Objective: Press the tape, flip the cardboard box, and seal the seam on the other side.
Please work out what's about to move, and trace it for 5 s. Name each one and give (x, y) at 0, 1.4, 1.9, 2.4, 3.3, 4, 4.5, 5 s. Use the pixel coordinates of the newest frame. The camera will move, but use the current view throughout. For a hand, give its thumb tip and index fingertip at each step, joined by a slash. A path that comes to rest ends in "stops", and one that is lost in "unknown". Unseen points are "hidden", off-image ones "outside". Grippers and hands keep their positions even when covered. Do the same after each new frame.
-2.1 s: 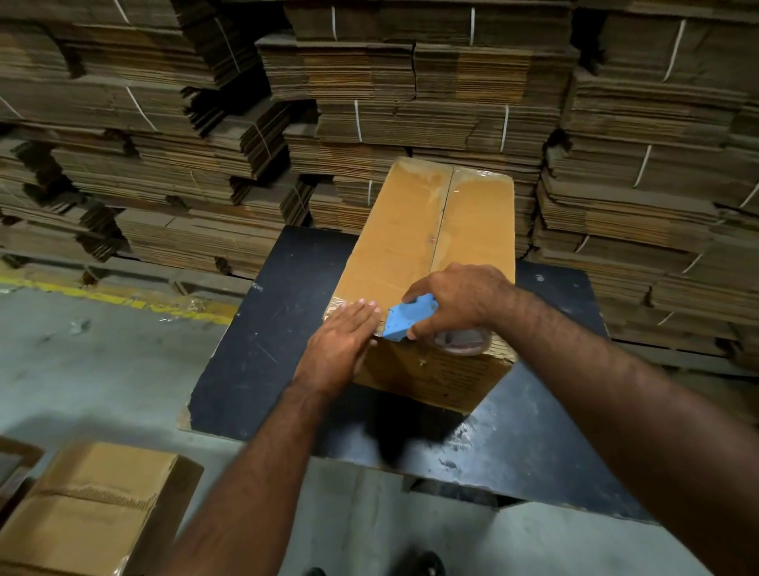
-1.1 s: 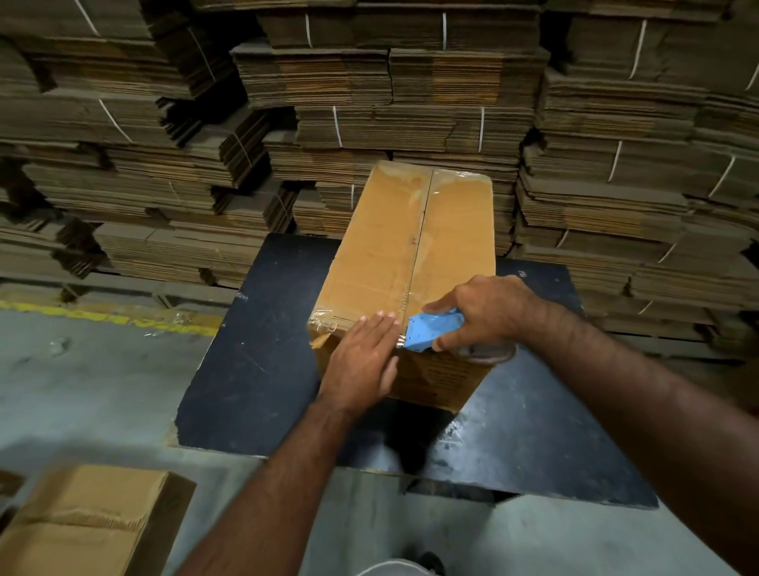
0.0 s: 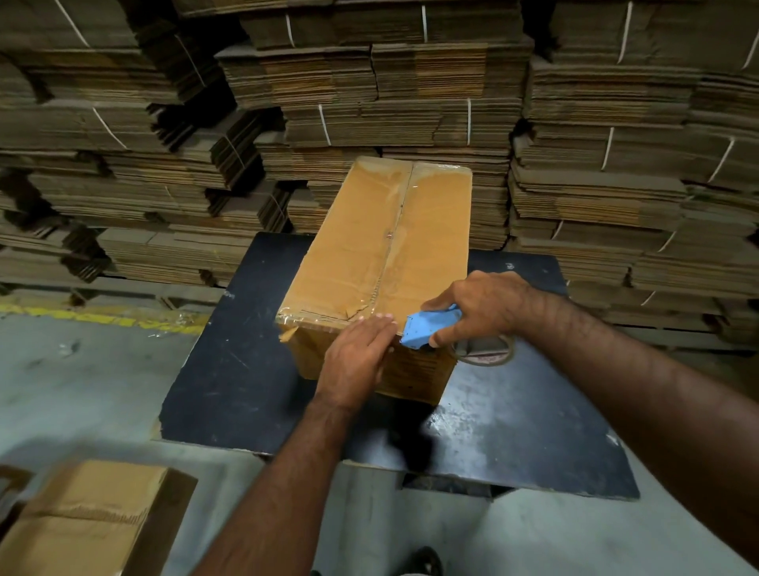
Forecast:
blue tape dispenser: (448, 333) (497, 349) (535, 360) (494, 359) (492, 400) (513, 413) stops
left hand: (387, 352)/(395, 325) (433, 366)/(448, 329) (432, 368)/(447, 325) (445, 377)/(467, 348) (446, 388)/(468, 342) (256, 317)/(265, 331) (275, 313)/(278, 328) (282, 308)/(281, 314)
right hand: (427, 339)/(420, 300) (483, 356)/(470, 311) (538, 370)/(514, 321) (484, 364)/(479, 330) (489, 419)/(495, 390) (286, 309)/(290, 293) (285, 311)/(292, 304) (290, 324)/(300, 303)

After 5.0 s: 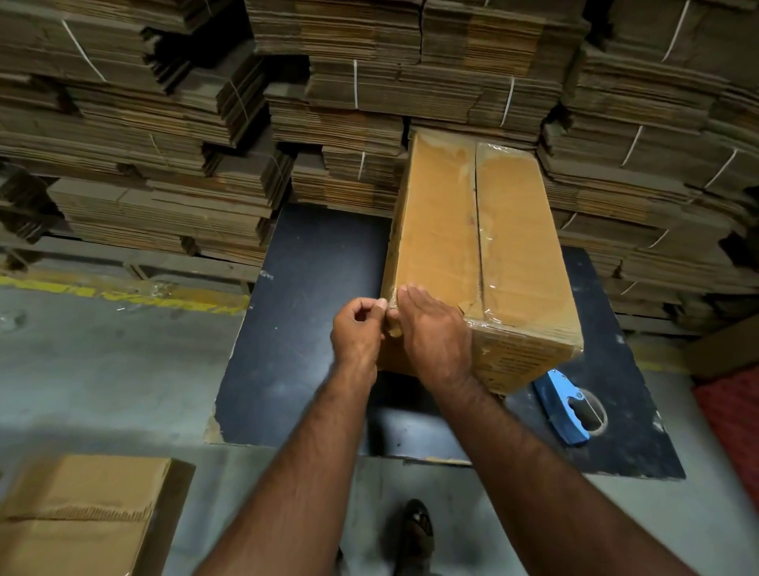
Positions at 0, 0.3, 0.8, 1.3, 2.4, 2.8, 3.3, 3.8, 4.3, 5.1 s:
left hand: (383, 301)/(384, 308) (380, 300)/(387, 290) (409, 302)/(409, 277) (415, 320)/(427, 285) (464, 321)/(465, 291) (477, 325)/(480, 289) (506, 334)/(515, 300) (485, 354)/(521, 316) (534, 350)/(539, 322) (542, 341)/(536, 311)
right hand: (396, 320)/(405, 297) (399, 318)/(404, 294) (423, 310)/(431, 296) (440, 319)/(443, 301) (487, 326)/(494, 301) (507, 330)/(513, 303) (527, 332)/(526, 310) (549, 346)/(544, 323) (569, 346)/(564, 323) (565, 346)/(563, 317)

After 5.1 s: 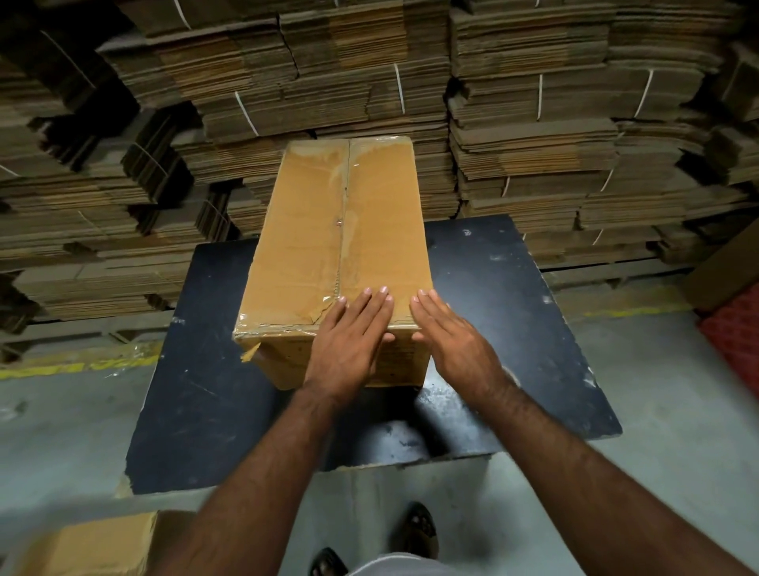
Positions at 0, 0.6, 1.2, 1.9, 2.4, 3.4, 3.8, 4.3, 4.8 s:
taped brown cardboard box: (338, 259) (338, 259) (338, 259) (338, 259) (338, 259) (338, 259) (338, 259) (342, 263) (351, 304)
left hand: (387, 332)/(386, 301) (385, 352)/(423, 310) (379, 342)/(421, 314) (383, 333)/(422, 309) (389, 329)/(421, 314) (378, 339)/(416, 299) (371, 301)/(376, 261) (275, 285)/(251, 275) (281, 337)/(253, 322)
right hand: (417, 331)/(417, 301) (424, 359)/(426, 314) (386, 363)/(427, 325) (372, 365)/(441, 342) (368, 379)/(427, 346) (420, 319)/(417, 304) (417, 283)/(439, 268) (394, 280)/(424, 249) (411, 326)/(447, 293)

